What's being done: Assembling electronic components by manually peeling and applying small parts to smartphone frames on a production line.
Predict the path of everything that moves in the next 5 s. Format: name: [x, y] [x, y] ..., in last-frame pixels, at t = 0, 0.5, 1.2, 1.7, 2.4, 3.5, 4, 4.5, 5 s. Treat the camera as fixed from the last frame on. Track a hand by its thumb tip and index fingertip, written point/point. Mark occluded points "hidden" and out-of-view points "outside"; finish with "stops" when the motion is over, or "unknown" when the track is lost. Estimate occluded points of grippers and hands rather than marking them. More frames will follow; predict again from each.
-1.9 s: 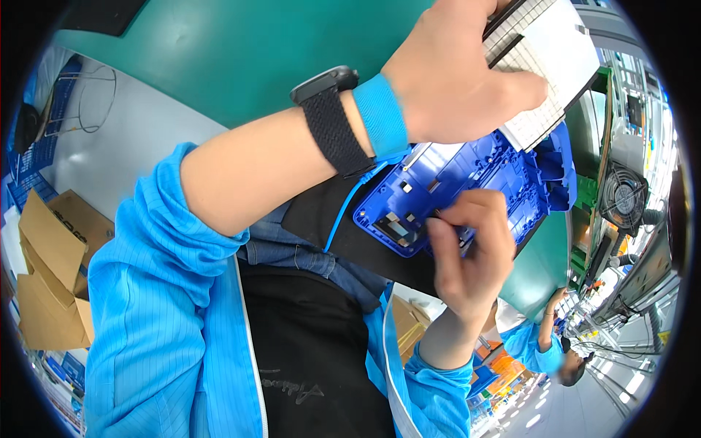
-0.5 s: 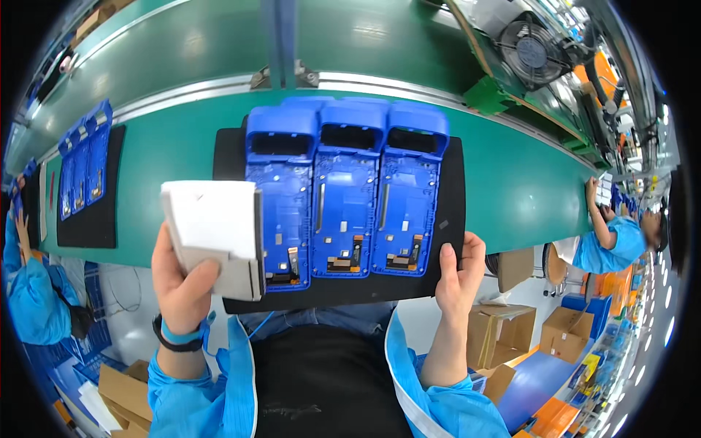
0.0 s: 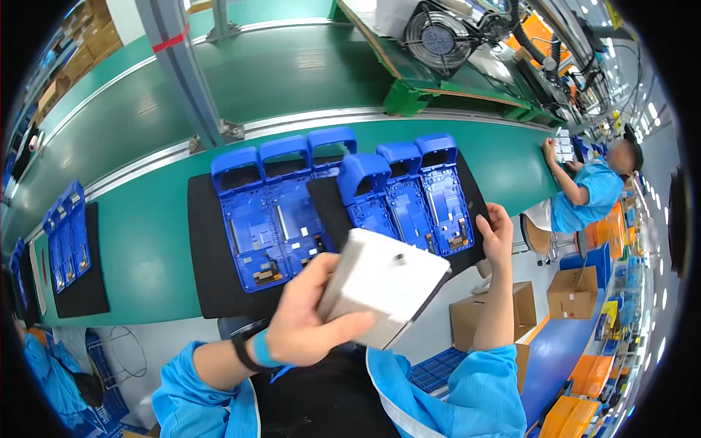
stack of foam pad sheets: [383, 287] [464, 248] [181, 260] [286, 232] [303, 238] [250, 196] [248, 203] [248, 209] [251, 215]
black mat with three blue frames: [400, 214] [459, 189] [496, 173] [517, 156] stops
small grey foam pad: hidden hidden hidden hidden [319, 256] [358, 231] stops
left hand: [369, 319]/[361, 263] [459, 258]/[454, 231] [175, 276]/[163, 239] [284, 253]/[273, 219] [308, 263]/[295, 232] [235, 207]/[228, 180] [244, 198]/[230, 173] stops
right hand: [478, 217]/[480, 206] [431, 273]/[440, 252] [529, 217]/[527, 217] [435, 221]/[434, 214] [319, 254]/[320, 251] [362, 226]/[358, 225] [362, 228]/[358, 224] [376, 228]/[375, 224] [376, 233]/[373, 230]

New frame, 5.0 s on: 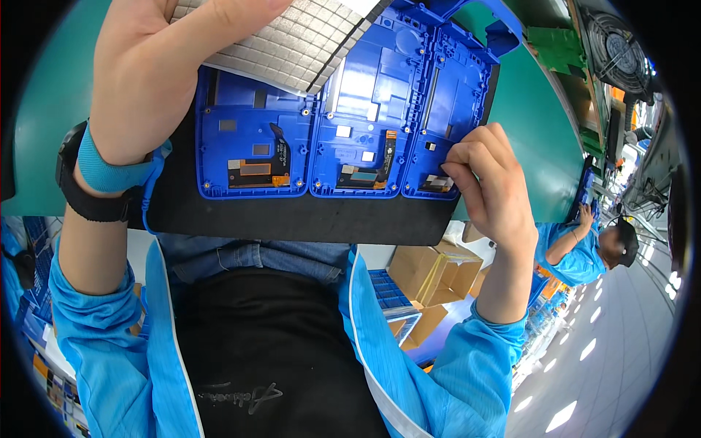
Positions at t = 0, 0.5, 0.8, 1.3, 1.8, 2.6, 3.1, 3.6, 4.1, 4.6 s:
stack of foam pad sheets: [290, 22] [291, 12] [350, 14] [330, 12] outside outside [251, 0] [190, 20] [233, 9] outside
small grey foam pad: hidden hidden hidden [345, 66] [385, 125] [334, 148] [334, 146] [333, 149] [333, 149] hidden
left hand: outside outside [320, 80]/outside [312, 49]/outside outside outside outside outside outside outside
right hand: [450, 163]/[455, 160] [451, 168]/[459, 161] [421, 122]/[447, 106] [355, 63]/[356, 56] [407, 118]/[404, 115] [365, 151]/[345, 136] [357, 147]/[355, 139] [370, 168]/[362, 162] [365, 171]/[364, 159] [363, 27]/[368, 14]

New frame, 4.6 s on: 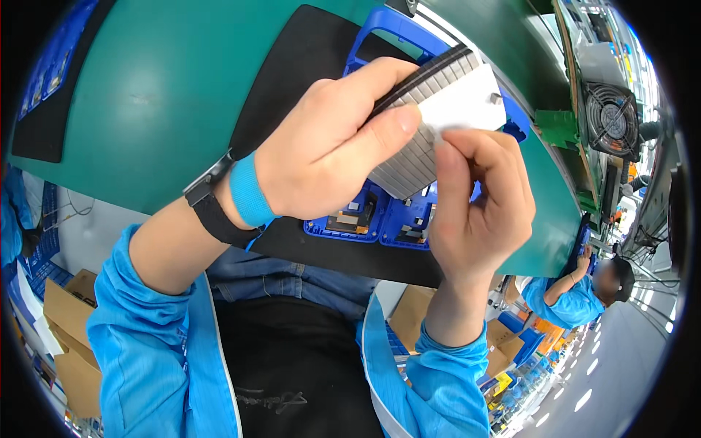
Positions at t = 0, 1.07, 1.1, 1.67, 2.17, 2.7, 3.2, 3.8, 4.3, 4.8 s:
stack of foam pad sheets: [436, 118] [398, 47] [397, 47] [398, 56] [381, 45] [331, 48] [397, 256] [96, 168] [21, 166] [55, 101]
black mat with three blue frames: [383, 159] [383, 159] [383, 159] [383, 159] [383, 159] [383, 159] [461, 258] [511, 234] [556, 254] [556, 254]
left hand: [414, 114]/[426, 89] [362, 3]/[381, 6] [364, 4]/[382, 7] [365, 10]/[384, 12] outside/[355, 3] outside [356, 238]/[379, 212] [65, 191]/[90, 157] unknown
right hand: [444, 143]/[450, 139] [358, 181]/[364, 174] [357, 182]/[363, 174] [355, 185]/[366, 177] [364, 201]/[363, 200] [361, 211]/[371, 199] [289, 323]/[286, 302] [483, 299]/[475, 288] [527, 289]/[521, 286] [472, 254]/[477, 249]

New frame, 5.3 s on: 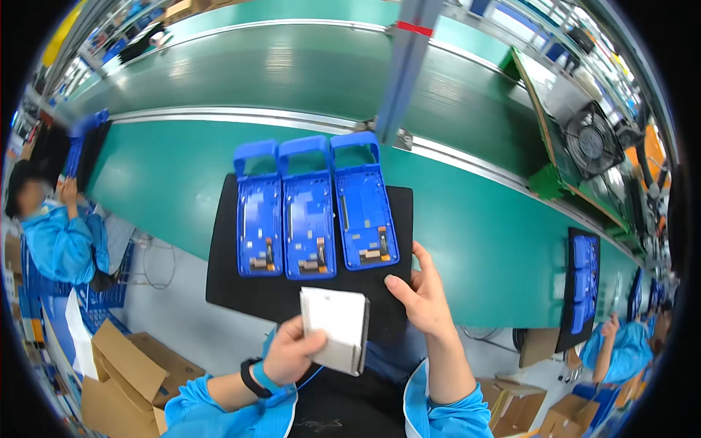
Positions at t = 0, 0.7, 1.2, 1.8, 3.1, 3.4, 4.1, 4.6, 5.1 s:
stack of foam pad sheets: [335, 328] [282, 211] [408, 198] [420, 211] [436, 255] [436, 253] [435, 250] [422, 216] [417, 213]
black mat: [310, 246] [398, 266] stops
blue plastic device frame: [364, 203] [464, 247] [466, 248] [461, 292] [468, 262] stops
blue plastic device frame: [308, 210] [429, 251] [429, 251] [431, 252] [426, 253] stops
blue plastic device frame: [259, 210] [365, 237] [373, 240] [376, 240] [382, 236] stops
small grey foam pad: hidden hidden hidden hidden hidden hidden [422, 262] [452, 273] [476, 281]
left hand: [319, 332]/[329, 310] [272, 222]/[277, 183] [410, 200]/[415, 170] [421, 210]/[420, 189] [427, 266]/[429, 244] [417, 283]/[434, 243] [417, 282]/[431, 248] [413, 241]/[415, 207] [409, 230]/[412, 194]
right hand: [394, 276]/[405, 242] [492, 300]/[515, 287] [462, 193]/[475, 172] [466, 252]/[493, 230] [439, 293]/[446, 281] [428, 264]/[432, 260] [424, 263]/[429, 260] [435, 293]/[435, 296] [484, 282]/[485, 283]

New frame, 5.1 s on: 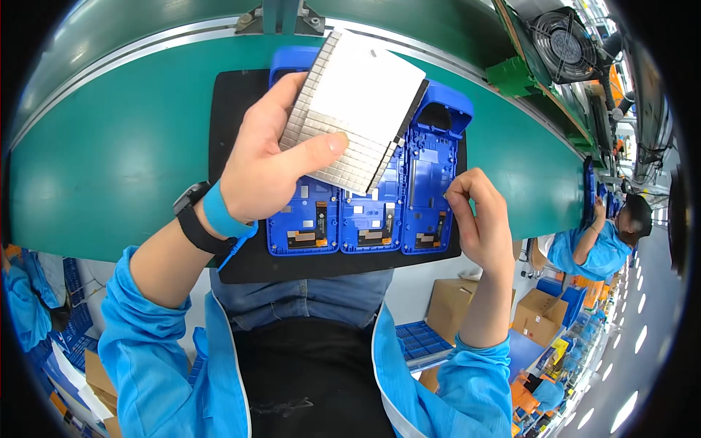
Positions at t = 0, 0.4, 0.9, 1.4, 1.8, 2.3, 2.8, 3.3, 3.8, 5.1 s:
stack of foam pad sheets: [354, 112] [356, 116] [359, 126] [358, 132] [358, 133] [356, 134] [359, 130] [370, 140] [375, 143] [374, 147]
small grey foam pad: [445, 196] [437, 204] [421, 217] [420, 218] [423, 217] [420, 218] [420, 218] hidden hidden hidden
small grey foam pad: hidden hidden hidden hidden hidden hidden hidden [405, 180] [410, 181] [435, 185]
left hand: [344, 138]/[341, 86] [344, 145]/[344, 84] [349, 139]/[350, 89] [353, 144]/[350, 89] [354, 143]/[350, 91] [354, 144]/[351, 92] [344, 162]/[351, 95] [353, 167]/[365, 111] [357, 173]/[369, 122] [362, 182]/[374, 127]
right hand: [454, 195]/[456, 197] [446, 203]/[447, 202] [433, 214]/[431, 212] [432, 216]/[430, 212] [435, 218]/[438, 215] [440, 227]/[443, 223] [442, 222]/[446, 214] [414, 186]/[424, 175] [411, 183]/[421, 179] [436, 192]/[432, 181]

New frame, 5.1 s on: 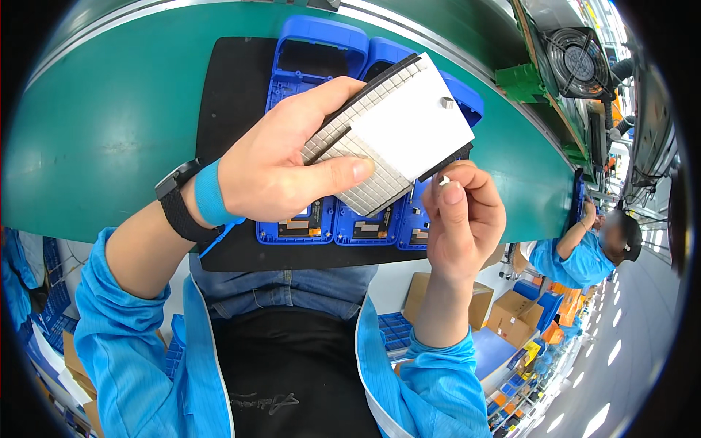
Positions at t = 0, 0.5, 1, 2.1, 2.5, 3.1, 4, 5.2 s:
stack of foam pad sheets: [389, 134] [389, 144] [389, 145] [393, 149] [396, 145] [397, 149] [336, 80] [344, 81]
small grey foam pad: [444, 181] [436, 154] [437, 156] [454, 140] [456, 138] [456, 141] [363, 200] [370, 199]
left hand: [373, 170]/[389, 112] [367, 182]/[390, 121] [364, 181]/[388, 121] [364, 186]/[390, 126] [365, 184]/[397, 127] [373, 190]/[395, 130] [351, 104]/[362, 42] [354, 104]/[362, 39]
right hand: [446, 188]/[440, 176] [437, 156]/[448, 154] [430, 161]/[447, 155] [443, 149]/[454, 150] [447, 144]/[460, 143] [452, 145]/[459, 146] [380, 203]/[374, 195] [386, 201]/[382, 194]

